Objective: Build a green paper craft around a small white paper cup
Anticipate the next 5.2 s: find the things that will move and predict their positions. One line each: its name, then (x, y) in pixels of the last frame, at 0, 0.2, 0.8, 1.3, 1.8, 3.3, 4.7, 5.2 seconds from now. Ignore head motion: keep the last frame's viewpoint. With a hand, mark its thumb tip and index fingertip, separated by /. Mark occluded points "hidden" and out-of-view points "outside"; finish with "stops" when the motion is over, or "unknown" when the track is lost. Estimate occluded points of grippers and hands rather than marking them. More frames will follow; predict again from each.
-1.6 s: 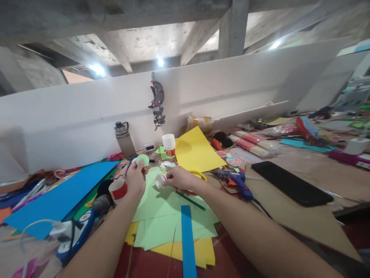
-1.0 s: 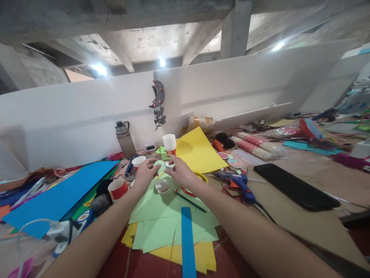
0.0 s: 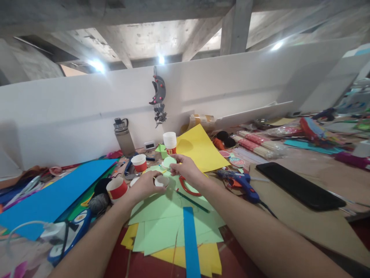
green paper circle: (169, 162) (167, 164) (163, 172) (162, 170) (162, 171) (164, 170) (157, 175) (157, 181)
small cut-down white paper cup: (161, 181) (159, 174) (157, 175) (160, 177) (160, 179) (161, 175) hidden (157, 185)
blue paper strip: (190, 242) (190, 242) (190, 242) (190, 242) (190, 242) (190, 242) (190, 242) (193, 254)
left hand: (165, 189)/(164, 178) (164, 180)/(163, 166) (167, 181)/(164, 165) (165, 171)/(162, 163) (164, 172)/(163, 167) (164, 170)/(163, 168) (161, 182)/(163, 180) (162, 177)/(161, 168)
right hand: (171, 165)/(168, 156) (169, 167)/(167, 157) (166, 172)/(161, 164) (166, 168)/(167, 171) (167, 169)/(167, 171) (165, 171)/(160, 165) (168, 172)/(166, 171) (192, 224)/(183, 209)

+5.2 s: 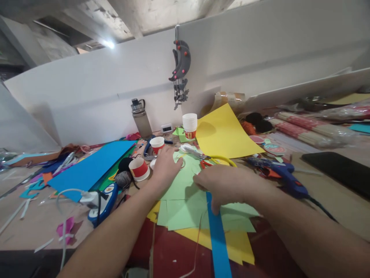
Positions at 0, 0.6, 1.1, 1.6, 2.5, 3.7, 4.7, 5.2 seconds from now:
blue paper strip: (218, 236) (196, 188) (187, 158) (173, 150) (164, 138) (149, 140) (148, 139) (152, 139)
scissors with red and yellow handles: (213, 161) (213, 161) (213, 161) (204, 163) (199, 143) (189, 163) stops
left hand: (181, 159)/(181, 150) (197, 155)/(201, 172) (186, 150)/(181, 157) (171, 143)/(169, 148) (169, 140)/(165, 141) (155, 136)/(153, 141) (154, 135)/(152, 140) (156, 135)/(155, 142)
right hand: (216, 208)/(206, 192) (209, 166)/(205, 171) (195, 138)/(195, 146) (212, 175)/(204, 164) (207, 149)/(199, 139) (177, 164)/(184, 169) (177, 167)/(183, 170) (178, 164)/(182, 167)

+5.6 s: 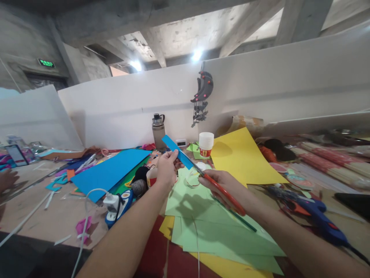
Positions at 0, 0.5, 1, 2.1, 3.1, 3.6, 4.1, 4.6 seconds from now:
blue paper strip: (177, 152) (180, 154) (184, 156) (188, 161) (193, 168) (196, 170) (195, 171) (193, 157)
scissors with red and yellow handles: (210, 180) (209, 181) (209, 179) (208, 180) (210, 187) (214, 191) (209, 179) (221, 161)
left hand: (179, 148)/(177, 154) (179, 149)/(176, 154) (184, 151)/(181, 156) (184, 150)/(181, 155) (185, 151)/(183, 157) (189, 152)/(185, 159) (189, 152)/(185, 160) (183, 151)/(180, 151)
right hand: (197, 179)/(204, 185) (197, 180)/(201, 185) (197, 177)/(204, 185) (199, 180)/(197, 185) (201, 182)/(199, 182) (202, 180)/(198, 181) (201, 177)/(201, 183) (210, 162)/(216, 165)

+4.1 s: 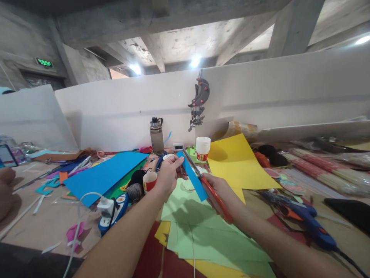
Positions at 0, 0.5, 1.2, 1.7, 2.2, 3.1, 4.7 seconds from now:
blue paper strip: (193, 175) (190, 161) (198, 183) (195, 179) (195, 173) (189, 165) (174, 153)
scissors with red and yellow handles: (206, 184) (218, 166) (223, 163) (216, 163) (206, 174) (216, 168) (207, 176)
left hand: (186, 157)/(182, 164) (181, 155)/(178, 155) (188, 164)/(191, 172) (197, 165)/(193, 174) (194, 160)/(190, 166) (186, 155)/(183, 160) (184, 155)/(181, 154)
right hand: (198, 181)/(198, 187) (207, 166)/(213, 170) (215, 172)/(215, 172) (213, 161)/(211, 165) (198, 175)/(204, 184) (203, 173)/(202, 166) (198, 175)/(203, 180)

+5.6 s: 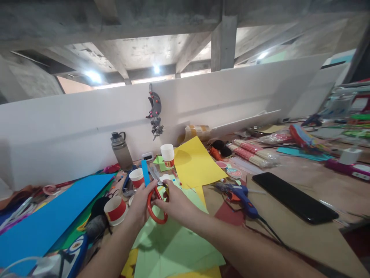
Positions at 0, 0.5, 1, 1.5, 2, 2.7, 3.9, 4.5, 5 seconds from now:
blue paper strip: (146, 173) (145, 170) (137, 172) (137, 171) (137, 173) (136, 173) (135, 173) (128, 175) (131, 172)
scissors with red and yellow handles: (158, 192) (162, 186) (157, 184) (157, 184) (156, 184) (155, 183) (155, 182) (146, 182) (154, 178)
round pink paper craft: (221, 164) (221, 164) (221, 162) (219, 155) (216, 159) (210, 166) (214, 163) (215, 170) (215, 170)
left hand: (160, 180)/(156, 184) (157, 180)/(154, 181) (152, 178)/(150, 178) (152, 178)/(149, 178) (150, 179)/(149, 177) (149, 178)/(147, 178) (149, 179)/(148, 177) (144, 177)/(142, 176) (146, 174)/(146, 172)
right hand: (154, 201)/(158, 187) (173, 176)/(171, 178) (221, 166)/(219, 164) (220, 159)/(219, 154) unknown

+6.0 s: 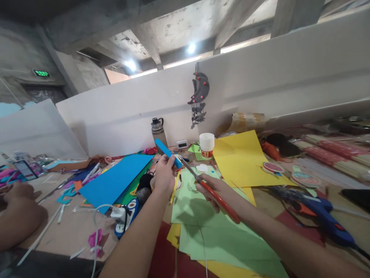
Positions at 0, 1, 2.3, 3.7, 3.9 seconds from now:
blue paper strip: (168, 154) (182, 158) (181, 158) (170, 156) (170, 156)
scissors with red and yellow handles: (205, 186) (219, 167) (230, 163) (208, 185) (207, 185)
left hand: (176, 154)/(173, 154) (190, 161)/(185, 163) (188, 160)/(183, 163) (176, 156)/(172, 160) (176, 156)/(172, 160)
right hand: (194, 186)/(198, 188) (209, 169)/(213, 167) (219, 160)/(220, 159) (196, 186)/(202, 191) (197, 186)/(203, 192)

